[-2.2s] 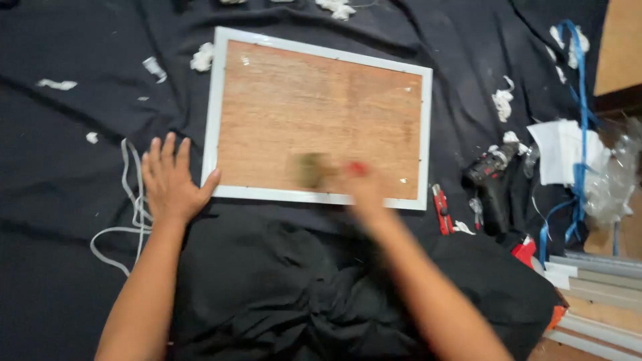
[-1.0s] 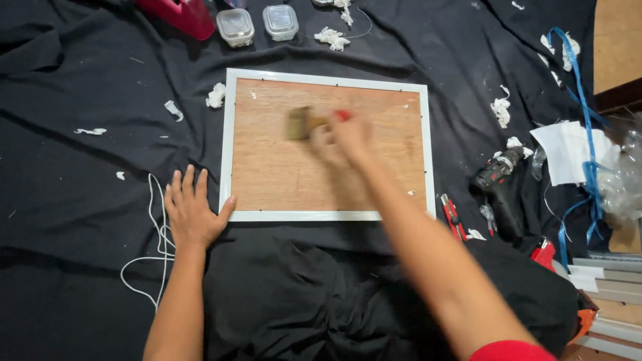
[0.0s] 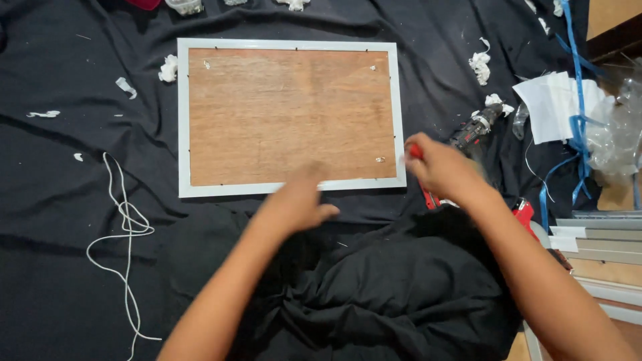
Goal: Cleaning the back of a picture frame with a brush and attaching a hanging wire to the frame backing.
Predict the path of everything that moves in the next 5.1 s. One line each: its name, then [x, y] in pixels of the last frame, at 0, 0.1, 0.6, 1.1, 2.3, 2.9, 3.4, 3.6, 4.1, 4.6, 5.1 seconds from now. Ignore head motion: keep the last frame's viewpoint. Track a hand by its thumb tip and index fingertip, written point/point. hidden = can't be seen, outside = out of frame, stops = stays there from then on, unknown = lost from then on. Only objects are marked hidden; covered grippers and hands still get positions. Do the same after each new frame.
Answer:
paintbrush with red-tipped wooden handle: [449, 168] [449, 178] [437, 187] [432, 185] [375, 180] [342, 184] [343, 170] [341, 161] [343, 163] [278, 182] [269, 181]
left hand: [334, 211]/[327, 168] [351, 219]/[352, 170] [371, 212]/[369, 173] [374, 220]/[370, 172] [286, 165]/[262, 141] [288, 173]/[249, 129] [287, 170]/[247, 124] [288, 167]/[250, 125] [210, 201]/[189, 160] [212, 211]/[197, 173] [209, 209]/[196, 175]
right hand: [410, 164]/[409, 148] [400, 176]/[409, 163] [391, 187]/[395, 183] [388, 184]/[393, 181] [329, 180]/[333, 175] [298, 190]/[304, 184] [301, 176]/[301, 177] [299, 172]/[301, 172] [304, 170]/[307, 169] [231, 187]/[237, 184] [224, 187]/[231, 186]

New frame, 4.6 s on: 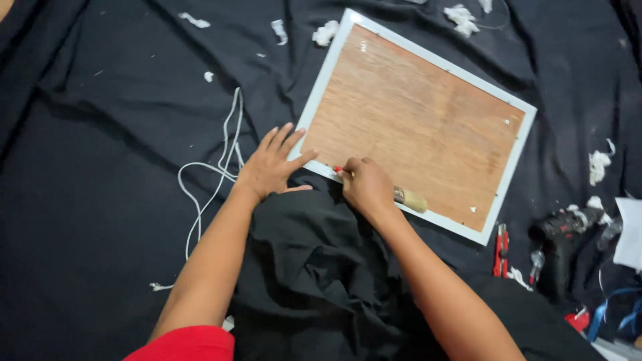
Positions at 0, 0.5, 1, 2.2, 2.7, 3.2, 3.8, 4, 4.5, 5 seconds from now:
paintbrush with red-tipped wooden handle: [389, 191] [381, 186] [382, 183] [435, 184] [358, 78] [343, 62] [340, 73] [343, 74] [351, 81] [360, 86]
left hand: [313, 190]/[318, 149] [310, 187]/[315, 150] [311, 186]/[317, 149] [318, 131]/[289, 118] [375, 176]/[342, 143] [377, 174]/[347, 127] [380, 180]/[350, 128] [381, 180]/[352, 128] [381, 178]/[351, 134] [377, 170]/[356, 139]
right hand: [343, 176]/[346, 174] [335, 173]/[338, 174] [337, 169]/[340, 171] [387, 167]/[388, 161] [312, 119]/[316, 105] [311, 106]/[310, 103] [312, 112]/[316, 113] [316, 116]/[318, 117] [319, 122]/[320, 117] [323, 122]/[323, 116]

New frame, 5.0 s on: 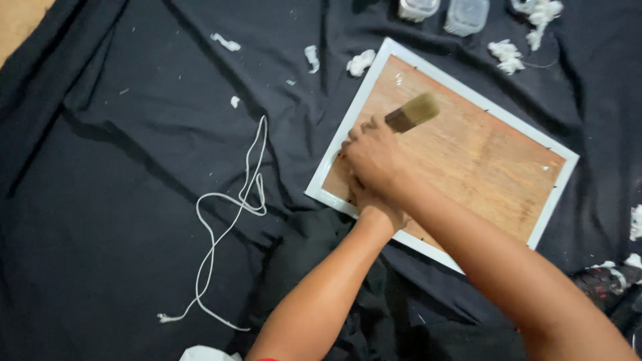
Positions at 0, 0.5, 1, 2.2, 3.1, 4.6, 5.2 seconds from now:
paintbrush with red-tipped wooden handle: [393, 123] [497, 195] [505, 103] [424, 32] [495, 159] [483, 78] [486, 132]
left hand: [407, 213]/[385, 177] [412, 187]/[380, 141] [421, 153]/[400, 110] [426, 151]/[398, 118] [429, 153]/[410, 109] [425, 163]/[411, 109] [418, 161]/[412, 110]
right hand: [351, 156]/[351, 150] [441, 178]/[443, 169] [444, 103]/[448, 92] [389, 78]/[386, 74] [448, 135]/[453, 126] [428, 81]/[425, 70] [440, 110]/[441, 102]

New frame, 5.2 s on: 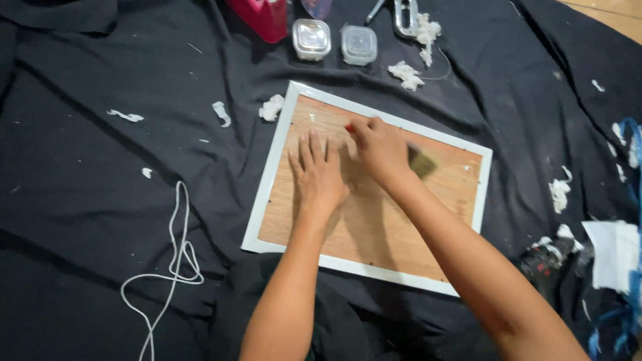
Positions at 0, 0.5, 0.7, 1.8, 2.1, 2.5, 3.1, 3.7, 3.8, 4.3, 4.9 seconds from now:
paintbrush with red-tipped wooden handle: [399, 149] [502, 279] [498, 269] [448, 136] [453, 138] [438, 165] [530, 165] [519, 153] [519, 154] [501, 181] [500, 195]
left hand: [346, 187]/[329, 140] [377, 195]/[359, 151] [382, 216]/[368, 170] [417, 222]/[397, 178] [416, 222]/[397, 179] [407, 225]/[393, 188] [416, 222]/[404, 181] stops
right hand: [355, 136]/[354, 128] [467, 241]/[468, 231] [466, 234]/[462, 225] [409, 128]/[401, 123] [409, 134]/[403, 125] [401, 140]/[406, 127] [481, 155]/[475, 148] [466, 151]/[465, 145] [468, 152]/[465, 147] [461, 158]/[464, 160] [472, 165]/[476, 158]

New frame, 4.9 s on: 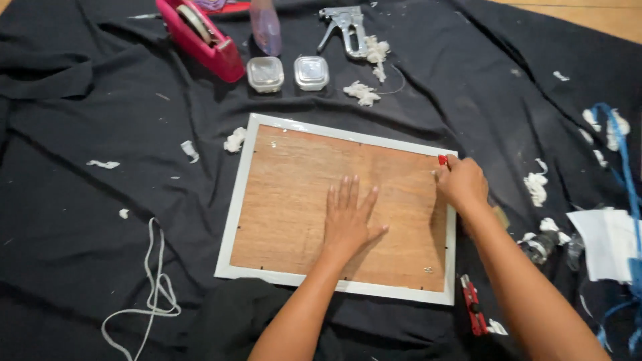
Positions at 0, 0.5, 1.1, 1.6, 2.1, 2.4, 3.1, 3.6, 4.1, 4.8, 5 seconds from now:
paintbrush with red-tipped wooden handle: [475, 195] [509, 235] [481, 228] [483, 227] [481, 227] [495, 296] [486, 293] [478, 293] [479, 274] [458, 238] [458, 238]
white picture frame with plywood backing: [341, 209] [341, 209] [341, 209] [341, 209] [341, 209] [341, 209] [341, 209] [341, 209] [341, 209] [325, 204] [322, 202]
left hand: [387, 228]/[374, 190] [398, 237]/[370, 186] [397, 235]/[373, 186] [397, 237]/[374, 187] [395, 236]/[376, 190] [405, 250]/[395, 204] [404, 258]/[396, 214] [402, 258]/[393, 213] [395, 262]/[387, 217] [133, 276]/[112, 274] [113, 358]/outside
right hand: [442, 169]/[447, 161] [478, 212]/[479, 196] [460, 200]/[461, 187] [458, 202]/[458, 187] [468, 200]/[472, 181] [475, 264]/[476, 247] [461, 264]/[459, 250] [451, 263]/[451, 245] [463, 251]/[462, 238] [407, 238]/[425, 223] [404, 236]/[420, 231]

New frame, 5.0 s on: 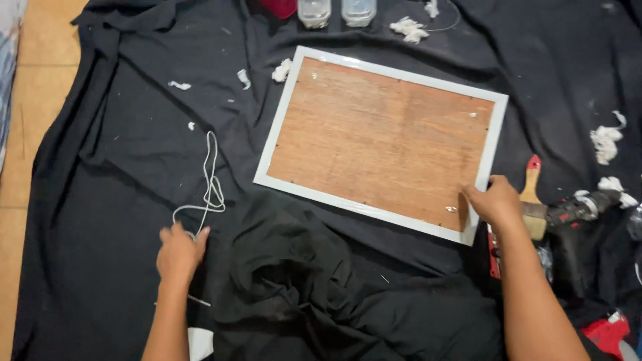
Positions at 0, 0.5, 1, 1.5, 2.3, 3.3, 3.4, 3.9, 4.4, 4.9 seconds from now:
white hanging cord: [205, 209] [210, 215] [415, 211] [401, 200] [566, 127] [534, 182] [528, 177] [524, 171] [526, 173] [534, 177]
left hand: [205, 231]/[181, 232] [218, 194]/[223, 197] [328, 218]/[324, 219] [155, 176]/[150, 176] [439, 205]/[445, 198] [452, 220]/[451, 215] [457, 227]/[456, 207] [448, 219]/[440, 219] [437, 218]/[435, 221] [430, 221]/[433, 211]
right hand: [466, 189]/[488, 188] [444, 187]/[445, 190] [599, 173]/[582, 189] outside [467, 214]/[467, 167] [471, 230]/[470, 231] [519, 226]/[519, 225] [489, 221]/[482, 217] [473, 221]/[470, 221] [466, 218]/[462, 216]

